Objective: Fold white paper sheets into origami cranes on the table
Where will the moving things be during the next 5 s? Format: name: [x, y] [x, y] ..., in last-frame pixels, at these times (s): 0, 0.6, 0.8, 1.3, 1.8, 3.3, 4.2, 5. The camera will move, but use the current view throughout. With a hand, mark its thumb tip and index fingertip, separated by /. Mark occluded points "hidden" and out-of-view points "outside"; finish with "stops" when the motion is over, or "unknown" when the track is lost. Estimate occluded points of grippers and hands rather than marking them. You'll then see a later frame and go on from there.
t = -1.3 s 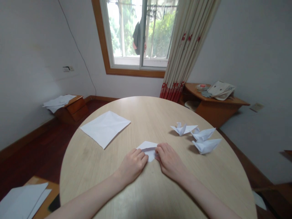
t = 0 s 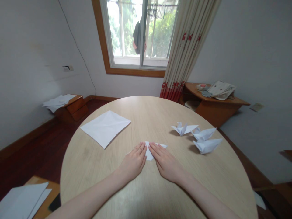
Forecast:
left hand: [145, 156]/[148, 148] [148, 160]/[147, 147] [148, 161]/[149, 148] [151, 163]/[150, 149] [150, 163]/[148, 155] [147, 157]/[148, 160] [148, 158]/[148, 158] [146, 161]/[147, 156]
right hand: [160, 160]/[147, 147] [159, 160]/[147, 147] [159, 159]/[147, 147] [158, 161]/[148, 149] [159, 163]/[147, 154] [155, 158]/[152, 160] [153, 158]/[152, 159] [157, 158]/[152, 158]

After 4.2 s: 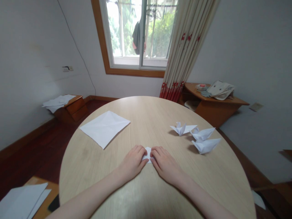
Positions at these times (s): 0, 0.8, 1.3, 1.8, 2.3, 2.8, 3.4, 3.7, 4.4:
right hand: [152, 158]/[151, 159] [156, 158]/[151, 158] [157, 160]/[152, 158] [157, 160]/[150, 154] [154, 159]/[147, 151] [150, 164]/[147, 153] [156, 162]/[146, 156] [158, 163]/[146, 158] [156, 160]/[147, 159]

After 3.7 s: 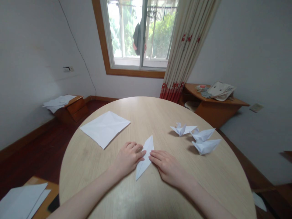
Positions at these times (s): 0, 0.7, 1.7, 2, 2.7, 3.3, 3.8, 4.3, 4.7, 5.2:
left hand: [144, 157]/[146, 154] [143, 158]/[147, 158] [146, 159]/[147, 160] [146, 159]/[148, 158] [146, 160]/[147, 157] [144, 164]/[147, 159] [145, 163]/[149, 161] [145, 162]/[149, 163] [145, 160]/[149, 163] [144, 157]/[149, 158]
right hand: [158, 163]/[146, 158] [156, 160]/[148, 160] [152, 158]/[151, 160] [151, 158]/[151, 161] [152, 158]/[150, 158] [157, 158]/[151, 157] [155, 159]/[148, 160] [153, 162]/[150, 162] [152, 158]/[149, 161] [153, 157]/[149, 159]

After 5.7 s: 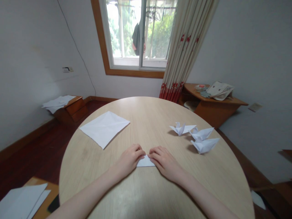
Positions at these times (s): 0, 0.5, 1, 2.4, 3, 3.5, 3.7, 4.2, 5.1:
left hand: [143, 155]/[146, 158] [145, 161]/[143, 156] [145, 158]/[145, 157] [147, 159]/[147, 162] [144, 162]/[146, 161] [143, 161]/[144, 159] [144, 161]/[143, 160] [144, 164]/[143, 160] [144, 158]/[147, 156]

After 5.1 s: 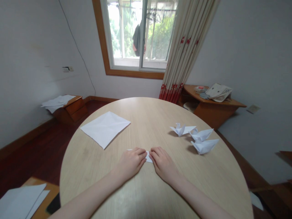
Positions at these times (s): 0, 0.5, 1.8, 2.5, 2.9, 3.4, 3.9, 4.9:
partly folded white paper: [148, 156] [146, 153] [145, 155] [147, 162] [147, 163] [147, 164] [148, 165] [148, 167]
left hand: [145, 158]/[148, 157] [141, 155]/[146, 151] [142, 154]/[144, 146] [142, 152]/[143, 149] [141, 156]/[146, 157] [141, 165]/[146, 157] [142, 162]/[146, 158] [146, 158]/[145, 158]
right hand: [152, 155]/[148, 157] [149, 159]/[144, 149] [151, 162]/[143, 155] [156, 168]/[144, 159] [154, 167]/[145, 160] [155, 166]/[146, 162] [155, 161]/[146, 159] [154, 156]/[149, 156]

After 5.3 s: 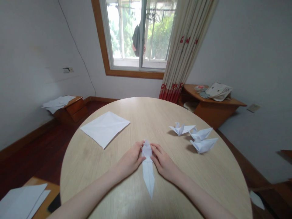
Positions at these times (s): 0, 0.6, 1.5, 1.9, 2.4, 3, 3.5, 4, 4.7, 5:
partly folded white paper: [148, 167] [148, 167] [149, 166] [149, 166] [149, 167] [149, 169] [141, 172] [141, 172] [141, 161] [142, 161]
left hand: [143, 157]/[146, 143] [144, 157]/[145, 155] [143, 158]/[143, 154] [143, 158]/[143, 154] [144, 160]/[143, 154] [143, 155]/[143, 151] [143, 158]/[149, 152] [145, 157]/[145, 161] [143, 154]/[144, 156] [145, 153]/[145, 155]
right hand: [153, 155]/[146, 145] [153, 157]/[144, 152] [151, 157]/[147, 148] [150, 157]/[145, 150] [148, 158]/[142, 150] [150, 159]/[144, 154] [148, 163]/[150, 159] [148, 162]/[152, 157] [152, 154]/[152, 151] [151, 157]/[148, 156]

